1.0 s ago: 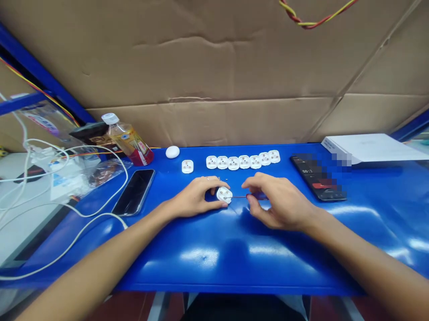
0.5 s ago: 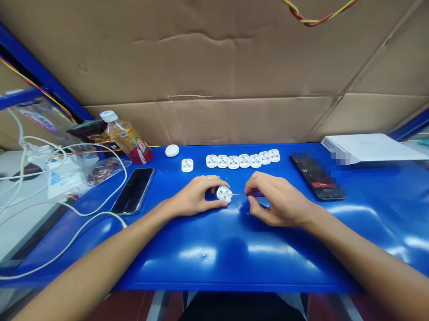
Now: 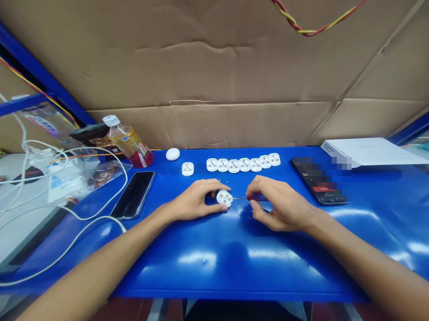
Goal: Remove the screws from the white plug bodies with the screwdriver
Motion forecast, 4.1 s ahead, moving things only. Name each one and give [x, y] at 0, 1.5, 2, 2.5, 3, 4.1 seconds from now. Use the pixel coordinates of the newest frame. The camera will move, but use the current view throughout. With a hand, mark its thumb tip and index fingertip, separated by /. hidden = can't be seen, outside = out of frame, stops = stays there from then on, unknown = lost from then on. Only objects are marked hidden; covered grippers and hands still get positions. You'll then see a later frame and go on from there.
red-handled screwdriver: [250, 198] [247, 184] [247, 184] [247, 186] [247, 186] [251, 188]
white plug body: [225, 199] [224, 199] [198, 161] [200, 167] stops
white plug body: [212, 164] [212, 164] [212, 164] [212, 164] [212, 159] [223, 205]
left hand: [229, 209]/[233, 193] [225, 196]/[222, 197] [201, 158]/[201, 157] [205, 161]/[207, 158] [216, 156]/[216, 155] [202, 171]/[205, 160]
right hand: [254, 201]/[248, 200] [253, 189]/[249, 187] stops

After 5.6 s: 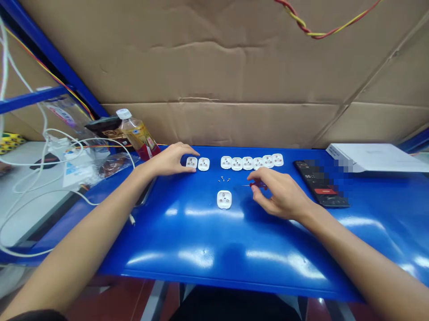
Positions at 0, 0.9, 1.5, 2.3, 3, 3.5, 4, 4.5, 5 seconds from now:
red-handled screwdriver: [253, 185] [252, 185] [253, 187] [249, 193] [239, 200] [243, 196] [246, 198] stops
left hand: [197, 169]/[199, 156] [199, 169]/[201, 153] [226, 207]/[238, 189] [231, 211]/[235, 192] [234, 211]/[235, 194] [232, 210]/[238, 192] [234, 212]/[236, 196] [233, 215]/[231, 199] [233, 215]/[231, 198]
right hand: [254, 188]/[249, 183] [254, 188]/[248, 184] [252, 185]/[249, 180] [253, 194]/[244, 190] [245, 201]/[244, 206] [249, 198]/[243, 201] [253, 202]/[243, 203] [248, 205]/[242, 200] [248, 200]/[245, 198]

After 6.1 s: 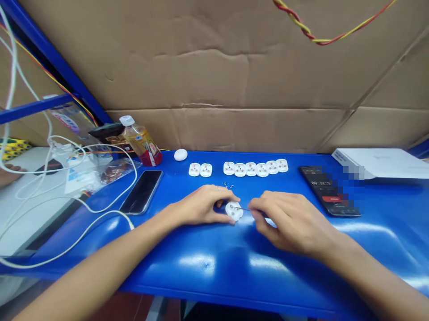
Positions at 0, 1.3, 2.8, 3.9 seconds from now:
red-handled screwdriver: [251, 210] [251, 207] [256, 200] [263, 201]
left hand: [237, 226]/[239, 206] [237, 224]/[239, 204] [234, 198]/[235, 197] [188, 152]/[185, 150]
right hand: [257, 212]/[251, 212] [258, 211]/[249, 210] [266, 204]/[257, 205] [260, 201]/[257, 204]

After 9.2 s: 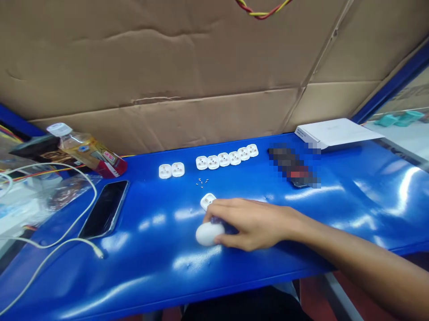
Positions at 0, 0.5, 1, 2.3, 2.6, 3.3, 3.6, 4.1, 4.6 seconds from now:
red-handled screwdriver: hidden hidden hidden hidden hidden [254, 216] [258, 187] [250, 188] [240, 177]
white oval earbud case: [210, 234] [211, 233] [205, 228] [189, 232] [191, 226] [188, 224] [154, 195] [146, 157] [143, 155]

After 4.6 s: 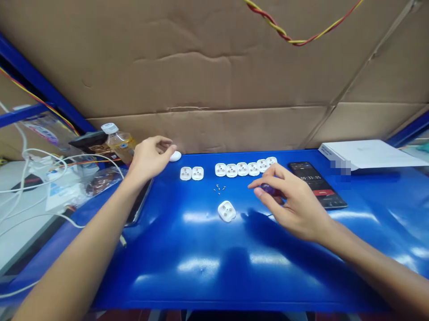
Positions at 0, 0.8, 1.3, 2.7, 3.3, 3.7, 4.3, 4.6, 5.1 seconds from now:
red-handled screwdriver: [266, 187] [252, 202] stops
left hand: [177, 147]/[174, 144] [228, 220]/[235, 203] [227, 221]/[232, 203] [227, 219]/[230, 204] [229, 221]/[228, 205] [229, 220]/[229, 205] [229, 218]/[232, 203] stops
right hand: [258, 188]/[252, 192] [246, 202]/[246, 205] [246, 205]/[245, 206] [251, 204]/[247, 205] [248, 207]/[249, 201] [251, 202]/[246, 197] [248, 202]/[246, 195] [251, 205]/[243, 190] [253, 204]/[245, 201]

